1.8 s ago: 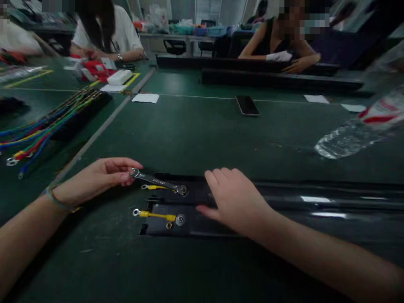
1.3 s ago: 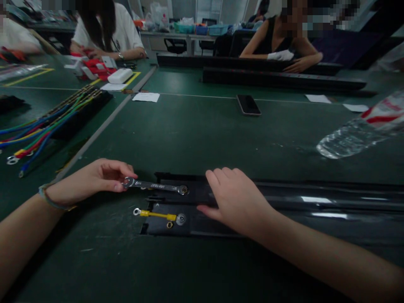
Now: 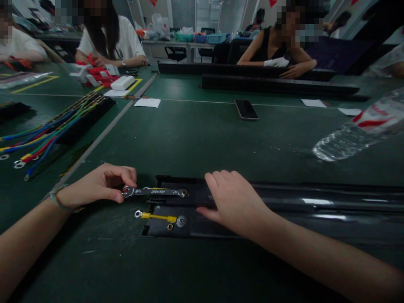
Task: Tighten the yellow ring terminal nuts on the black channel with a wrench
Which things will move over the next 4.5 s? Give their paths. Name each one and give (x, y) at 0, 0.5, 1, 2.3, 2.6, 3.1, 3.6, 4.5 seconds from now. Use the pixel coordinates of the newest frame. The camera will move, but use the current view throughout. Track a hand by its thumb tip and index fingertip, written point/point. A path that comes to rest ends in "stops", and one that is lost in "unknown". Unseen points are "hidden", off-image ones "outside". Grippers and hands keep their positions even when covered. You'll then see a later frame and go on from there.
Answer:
silver ratcheting ring wrench: (155, 192) (156, 192) (162, 184) (161, 187) (164, 183) (157, 193) stops
left hand: (124, 198)/(130, 191) (127, 200)/(133, 194) (136, 177)/(148, 169) (135, 186)/(142, 182) (139, 177)/(150, 169) (130, 204)/(135, 195) (129, 201)/(136, 192) (132, 196)/(138, 189)

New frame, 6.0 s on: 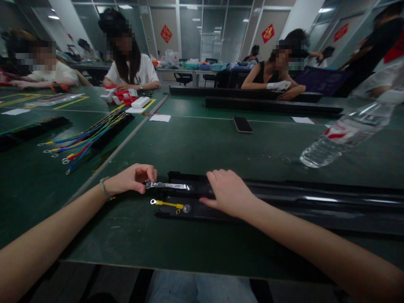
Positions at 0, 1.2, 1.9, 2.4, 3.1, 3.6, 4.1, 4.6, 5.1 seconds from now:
silver ratcheting ring wrench: (169, 186) (169, 186) (173, 178) (168, 187) (172, 178) (168, 186) (172, 179) stops
left hand: (145, 191)/(150, 184) (147, 193)/(150, 185) (155, 168)/(157, 165) (146, 190)/(149, 183) (155, 173)/(159, 166) (147, 191)/(149, 181) (154, 175)/(157, 170) (155, 172)/(161, 166) (155, 172)/(160, 166)

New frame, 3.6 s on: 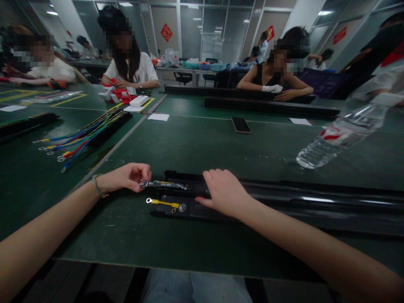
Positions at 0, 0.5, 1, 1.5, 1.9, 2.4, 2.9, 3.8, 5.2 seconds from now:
silver ratcheting ring wrench: (164, 185) (168, 178) (170, 177) (169, 177) (169, 177) (170, 177) (167, 180) (169, 177) (169, 177)
left hand: (142, 190)/(145, 180) (150, 174)/(153, 168) (151, 171)/(157, 164) (151, 171)/(157, 165) (151, 171)/(156, 165) (151, 170)/(156, 165) (147, 177)/(150, 172) (152, 170)/(157, 165) (150, 169)/(154, 165)

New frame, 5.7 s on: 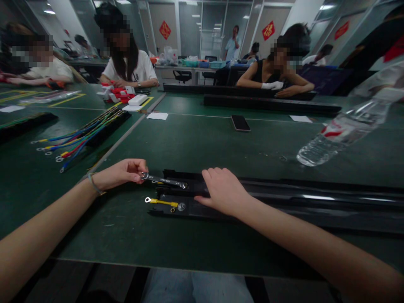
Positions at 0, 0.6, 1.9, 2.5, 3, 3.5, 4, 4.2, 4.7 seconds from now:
left hand: (143, 180)/(143, 174) (143, 181)/(145, 179) (141, 193)/(141, 187) (147, 174)/(152, 172) (144, 185)/(144, 181) (143, 185)/(143, 182) (148, 173)/(152, 170) (148, 173)/(152, 170) (143, 187)/(141, 183)

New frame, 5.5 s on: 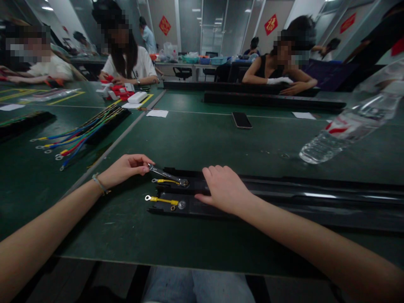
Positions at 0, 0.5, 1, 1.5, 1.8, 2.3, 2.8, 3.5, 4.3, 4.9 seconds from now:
silver ratcheting ring wrench: (168, 175) (168, 175) (163, 182) (165, 181) (167, 176) (167, 177) (163, 184) (168, 174) (162, 183) (167, 175)
left hand: (150, 170)/(154, 167) (148, 166)/(152, 163) (140, 184)/(138, 178) (141, 173)/(142, 175) (146, 167)/(151, 164) (147, 169)/(151, 167) (139, 187)/(141, 180) (148, 168)/(153, 161) (138, 188)/(140, 180) (146, 171)/(152, 164)

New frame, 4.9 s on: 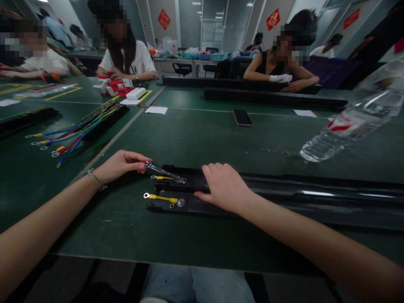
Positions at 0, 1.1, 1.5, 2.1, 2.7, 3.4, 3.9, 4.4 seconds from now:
silver ratcheting ring wrench: (166, 173) (162, 179) (166, 172) (163, 177) (164, 175) (167, 172) (161, 180) (164, 173)
left hand: (144, 168)/(151, 162) (139, 181)/(141, 175) (146, 165)/(150, 163) (143, 176)/(142, 171) (144, 173)/(144, 169) (148, 166)/(150, 160) (139, 182)/(140, 176) (145, 168)/(148, 163)

